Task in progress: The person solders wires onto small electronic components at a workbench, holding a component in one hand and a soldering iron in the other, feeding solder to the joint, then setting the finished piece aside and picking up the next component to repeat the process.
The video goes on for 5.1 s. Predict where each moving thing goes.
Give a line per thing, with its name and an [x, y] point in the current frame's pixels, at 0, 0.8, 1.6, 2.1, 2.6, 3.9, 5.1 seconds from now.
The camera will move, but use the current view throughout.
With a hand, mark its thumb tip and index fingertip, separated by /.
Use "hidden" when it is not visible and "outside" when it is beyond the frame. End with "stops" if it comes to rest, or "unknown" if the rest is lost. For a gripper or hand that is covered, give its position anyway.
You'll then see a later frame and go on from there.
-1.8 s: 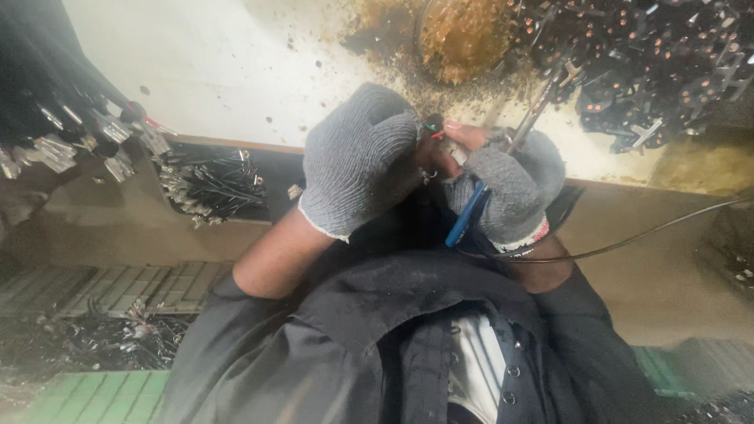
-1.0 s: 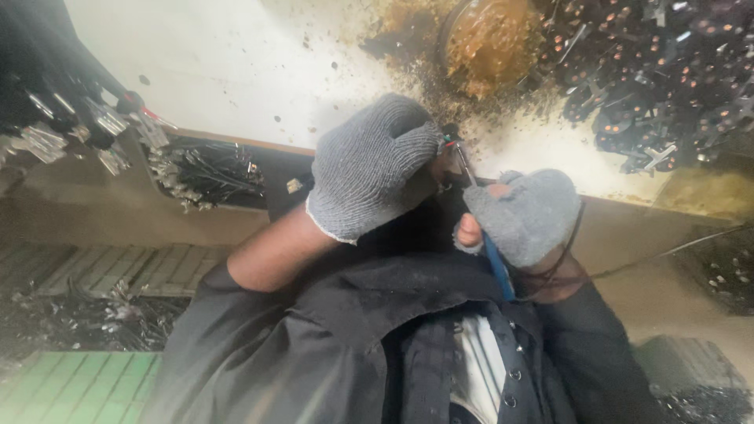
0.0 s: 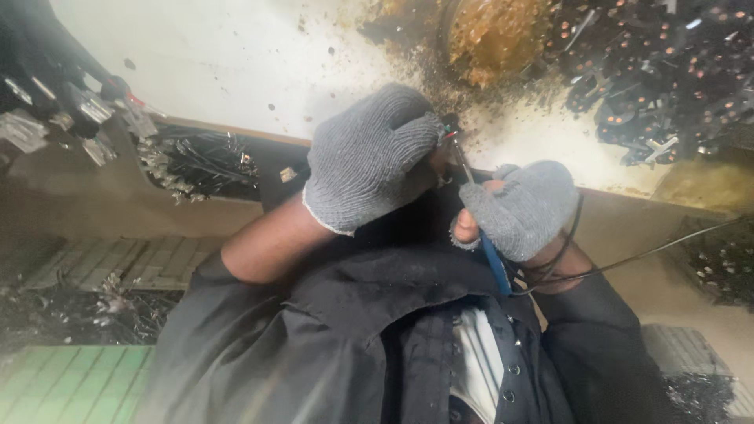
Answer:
blue-handled soldering iron: [481, 217] [537, 191] [553, 170] [533, 163] [561, 170] [564, 172] [545, 159]
black cable with red, green and white wires: [447, 135] [443, 132] [443, 134] [403, 149] hidden hidden hidden
small round black component: hidden hidden hidden hidden hidden [471, 160] [469, 136]
left hand: [436, 155]/[430, 138] [436, 147]/[432, 131] [434, 143]/[421, 136] [355, 181]/[367, 153] [556, 184]/[595, 130] [442, 172]/[463, 153] [449, 143]/[468, 117]
right hand: [459, 210]/[470, 190] [488, 188]/[505, 170] [464, 150]/[472, 134] [476, 144]/[482, 130] [457, 179]/[490, 139] [470, 165]/[486, 158] [469, 144]/[490, 146]

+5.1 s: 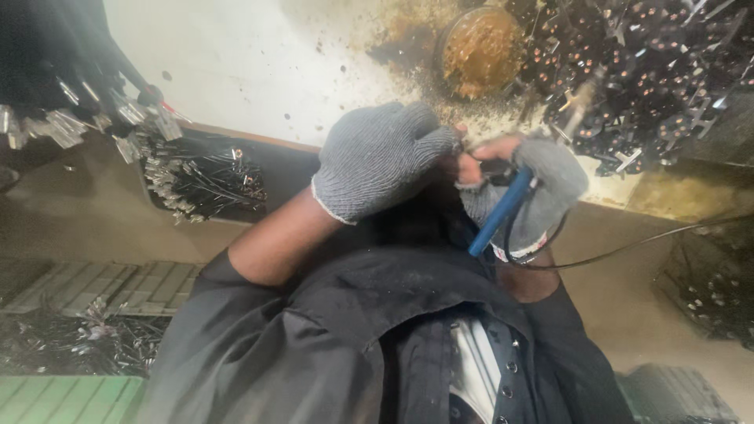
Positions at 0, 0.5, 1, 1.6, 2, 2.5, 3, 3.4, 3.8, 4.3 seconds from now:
blue-handled soldering iron: [529, 168] [519, 157] [524, 164] [529, 172] [547, 165] [524, 183] [542, 187] [540, 183] [558, 189] [507, 179]
black cable with red, green and white wires: hidden hidden hidden [447, 177] [459, 168] [433, 205] [415, 196] [418, 186] [419, 171] [412, 74]
left hand: [444, 156]/[460, 132] outside [105, 81]/[83, 58] [404, 218]/[414, 174] [449, 166]/[438, 171] [413, 208]/[409, 196] [440, 219]/[410, 192] [431, 195]/[426, 180] [436, 165]/[428, 161] [448, 83]/[421, 71]
right hand: [462, 155]/[480, 158] [455, 145]/[475, 144] [448, 161]/[475, 145] [460, 174]/[458, 171] [467, 161]/[470, 155] [450, 196]/[457, 189] [450, 202]/[461, 193] [449, 189]/[457, 180] [466, 178]/[473, 171] [504, 160]/[489, 142]

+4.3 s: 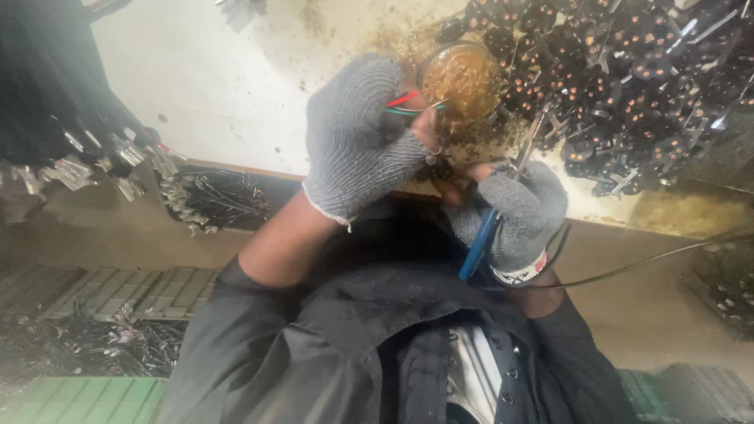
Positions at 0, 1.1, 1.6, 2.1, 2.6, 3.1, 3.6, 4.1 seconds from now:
blue-handled soldering iron: [501, 200] [485, 246] [473, 240] [487, 243] [473, 245] [480, 236] [523, 199] [548, 197]
black cable with red, green and white wires: [398, 105] [424, 184] [430, 185] [431, 181] [431, 180] [435, 179] stops
left hand: [434, 112]/[407, 101] [418, 193]/[408, 181] [423, 195]/[418, 177] [428, 198]/[427, 172] [428, 192]/[421, 176] [428, 191]/[421, 171] [426, 187]/[427, 168] [430, 193]/[429, 170]
right hand: [496, 182]/[482, 163] [459, 252]/[476, 220] [466, 226]/[472, 238] [465, 221]/[474, 221] [457, 229]/[464, 240] [473, 205]/[482, 194] [518, 208]/[480, 188] [457, 189]/[473, 163]

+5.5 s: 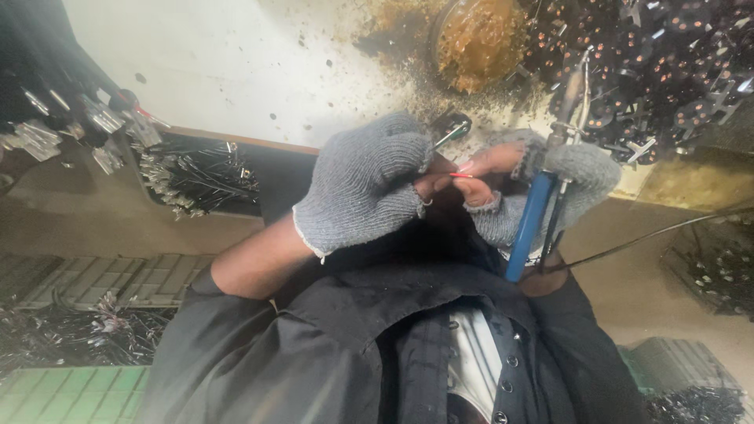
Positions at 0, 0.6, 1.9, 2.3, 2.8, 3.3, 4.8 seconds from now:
blue-handled soldering iron: [549, 171] [546, 163] [538, 186] [563, 198] [490, 174] [500, 177] [477, 217]
small round black component: [457, 125] [445, 116] outside [471, 161] [444, 151] [439, 129] [442, 132]
black cable with red, green and white wires: [442, 159] [429, 156] [389, 14] [419, 188] [431, 160] [432, 146] [443, 145]
left hand: [435, 183]/[439, 170] [441, 180]/[431, 166] [416, 38]/[404, 23] [443, 228]/[429, 210] [427, 168]/[417, 157] [421, 166]/[410, 156] [435, 165]/[433, 142]
right hand: [460, 177]/[470, 170] [460, 179]/[465, 172] [464, 171]/[474, 164] [457, 183]/[483, 147] [445, 150]/[449, 139] [462, 154]/[453, 137] [462, 223]/[466, 215]

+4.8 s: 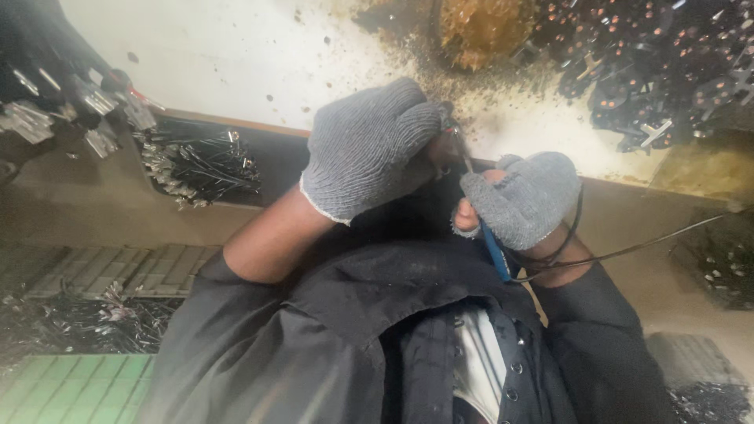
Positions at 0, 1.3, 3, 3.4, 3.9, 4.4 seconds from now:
blue-handled soldering iron: [481, 206] [499, 210] [547, 156] [684, 136] [680, 104] [530, 180]
left hand: [437, 150]/[436, 126] [440, 134]/[429, 129] [488, 22]/outside [444, 175]/[416, 159] [452, 172]/[438, 129] [447, 167]/[443, 139]
right hand: [466, 212]/[470, 204] [471, 191]/[476, 182] [485, 146]/[493, 131] [590, 88]/[658, 77] [553, 51]/[625, 31] [458, 154]/[468, 142]

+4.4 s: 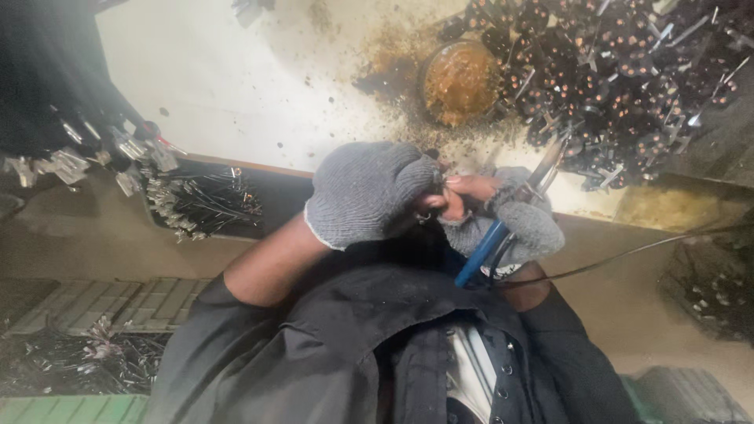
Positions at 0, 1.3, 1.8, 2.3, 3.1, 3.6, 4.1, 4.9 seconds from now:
blue-handled soldering iron: [509, 214] [511, 173] [499, 176] [498, 181] [527, 192] [535, 195] [534, 183] [506, 188]
small round black component: [445, 179] [442, 154] [439, 155] [439, 158] stops
black cable with red, green and white wires: hidden hidden hidden hidden [428, 197] [421, 192] [414, 194] [396, 98]
left hand: [436, 203]/[431, 179] [333, 129]/[335, 116] outside [98, 114]/[78, 100] [411, 211]/[398, 192] [427, 203]/[424, 184] [424, 207]/[411, 190] [421, 99]/[403, 104]
right hand: [445, 192]/[454, 181] [442, 163]/[467, 161] [441, 160]/[463, 160] [433, 170]/[462, 159] [454, 199]/[463, 193] [452, 201]/[464, 194] [453, 196]/[462, 193] [452, 179]/[459, 165]

